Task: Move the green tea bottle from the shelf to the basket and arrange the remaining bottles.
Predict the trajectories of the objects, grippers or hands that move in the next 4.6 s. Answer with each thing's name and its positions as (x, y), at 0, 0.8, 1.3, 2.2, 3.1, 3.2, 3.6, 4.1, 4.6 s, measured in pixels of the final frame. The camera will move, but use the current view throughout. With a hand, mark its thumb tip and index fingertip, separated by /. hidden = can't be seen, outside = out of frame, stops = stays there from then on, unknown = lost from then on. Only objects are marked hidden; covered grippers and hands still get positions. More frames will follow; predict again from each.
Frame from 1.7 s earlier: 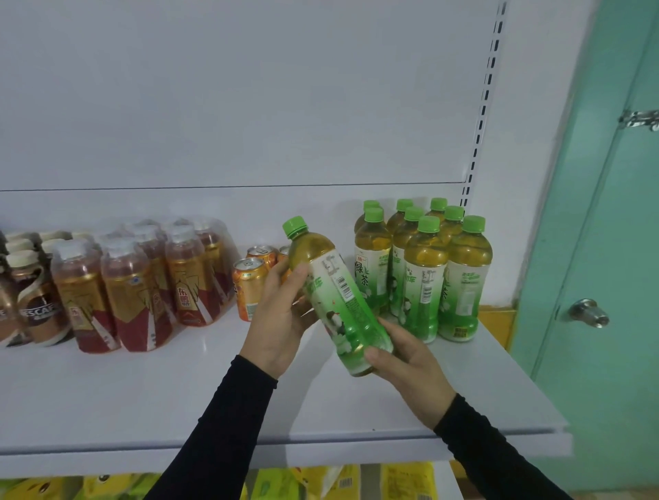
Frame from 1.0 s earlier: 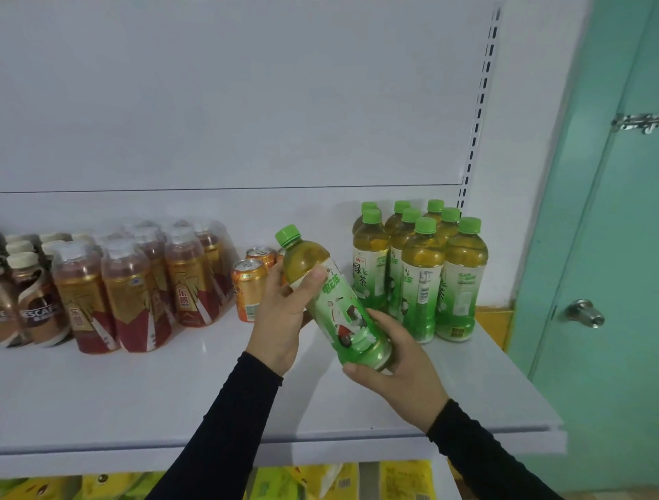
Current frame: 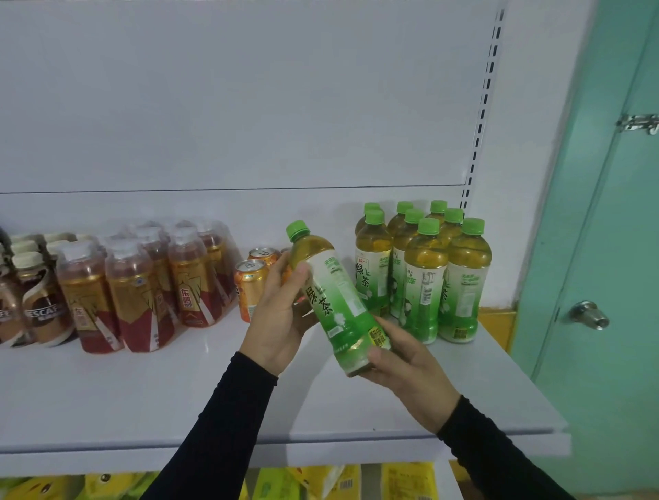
green tea bottle with green cap: (336, 300) (337, 303) (334, 300) (338, 300) (339, 298) (340, 299) (333, 288) (349, 288) (359, 294)
left hand: (311, 267)/(307, 249) (315, 268)/(303, 249) (321, 268)/(301, 248) (325, 272)/(304, 247) (322, 271)/(329, 275) (322, 273)/(328, 277) (339, 278)/(302, 241) (368, 295)/(347, 239) (377, 308)/(359, 246)
right hand: (358, 356)/(356, 318) (355, 359)/(357, 318) (346, 371)/(359, 310) (373, 343)/(353, 320) (331, 338)/(355, 271) (331, 339)/(354, 272) (337, 344)/(349, 292) (340, 345)/(355, 299) (340, 347)/(353, 306)

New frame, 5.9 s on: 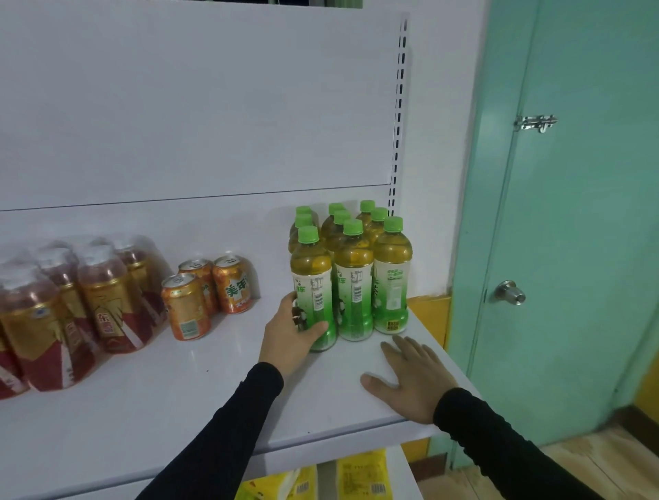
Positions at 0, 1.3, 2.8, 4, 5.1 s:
green tea bottle with green cap: (354, 281) (356, 283) (287, 305) (281, 312) (284, 304)
left hand: (327, 321)/(302, 290) (365, 230)/(353, 225) (292, 297)/(267, 277) (269, 294)/(265, 278) (252, 278)/(251, 264)
right hand: (369, 376)/(382, 337) (363, 373)/(383, 338) (301, 376)/(312, 319) (314, 360)/(302, 336) (297, 366)/(301, 319)

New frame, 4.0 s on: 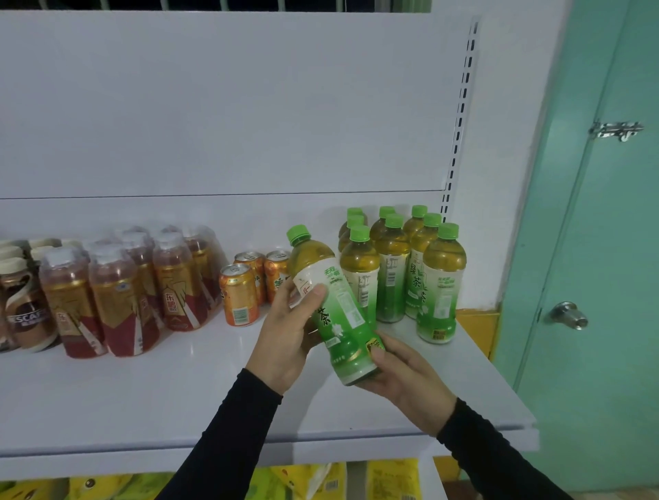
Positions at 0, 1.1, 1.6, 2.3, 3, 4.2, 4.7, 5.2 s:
green tea bottle with green cap: (333, 307) (337, 300) (330, 305) (324, 294) (322, 304) (363, 304) (379, 304) (408, 296)
left hand: (324, 289)/(318, 274) (307, 273)/(307, 259) (320, 287)/(301, 258) (345, 300)/(310, 254) (317, 283)/(324, 288) (370, 311)/(348, 257) (392, 291)/(374, 249) (422, 236)/(411, 224)
right hand: (365, 357)/(349, 333) (346, 361)/(350, 317) (360, 347)/(345, 323) (332, 345)/(340, 303) (317, 349)/(344, 280) (363, 364)/(378, 314) (378, 363)/(391, 318) (407, 364)/(418, 319)

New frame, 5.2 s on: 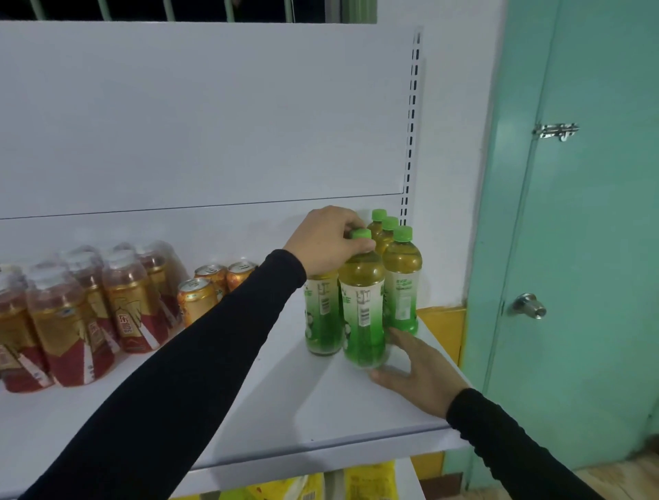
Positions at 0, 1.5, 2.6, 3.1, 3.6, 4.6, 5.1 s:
green tea bottle with green cap: (362, 301) (354, 287) stops
green tea bottle with green cap: (402, 282) (403, 287) (359, 306) (302, 312) (290, 304) (282, 308) (287, 315)
left hand: (374, 241)/(364, 229) (417, 240)/(400, 230) (349, 236)/(332, 229) (289, 283)/(290, 285) (268, 279)/(277, 271) (269, 283)/(259, 270) (265, 283)/(269, 272)
right hand: (368, 368)/(379, 322) (385, 382)/(402, 347) (365, 351)/(364, 323) (316, 365)/(318, 323) (317, 368)/(310, 335) (294, 376)/(311, 319) (320, 358)/(314, 331)

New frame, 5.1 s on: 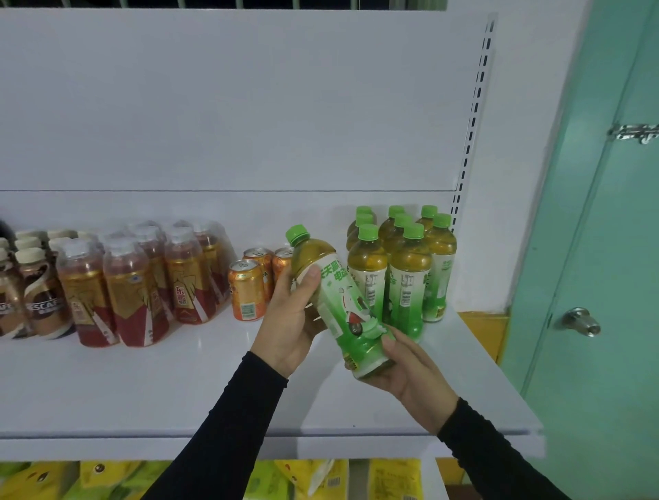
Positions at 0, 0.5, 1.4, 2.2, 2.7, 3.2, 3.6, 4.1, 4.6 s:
green tea bottle with green cap: (339, 302) (346, 291) (351, 285) (337, 297) (337, 299) (326, 283) (354, 296) (399, 314) (444, 318)
left hand: (320, 269)/(321, 259) (317, 260)/(322, 253) (317, 257)/(317, 243) (334, 270)/(337, 272) (334, 271)/(336, 281) (343, 294)/(300, 240) (366, 273)/(348, 240) (401, 325)/(392, 271) (411, 272)/(400, 262)
right hand: (373, 347)/(361, 321) (382, 343)/(362, 315) (371, 342)/(360, 314) (335, 339)/(365, 276) (332, 334)/(362, 273) (344, 325)/(346, 292) (350, 354)/(368, 308) (390, 359)/(409, 318) (450, 372)/(475, 321)

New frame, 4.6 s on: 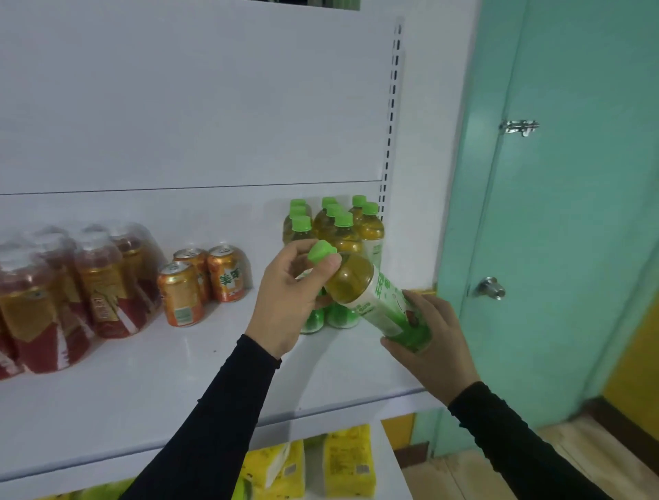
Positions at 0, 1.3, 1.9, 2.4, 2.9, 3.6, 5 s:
green tea bottle with green cap: (373, 296) outside outside outside outside outside outside
left hand: (338, 256)/(329, 249) outside outside outside outside outside outside
right hand: (383, 344)/(401, 296) outside outside outside outside outside outside

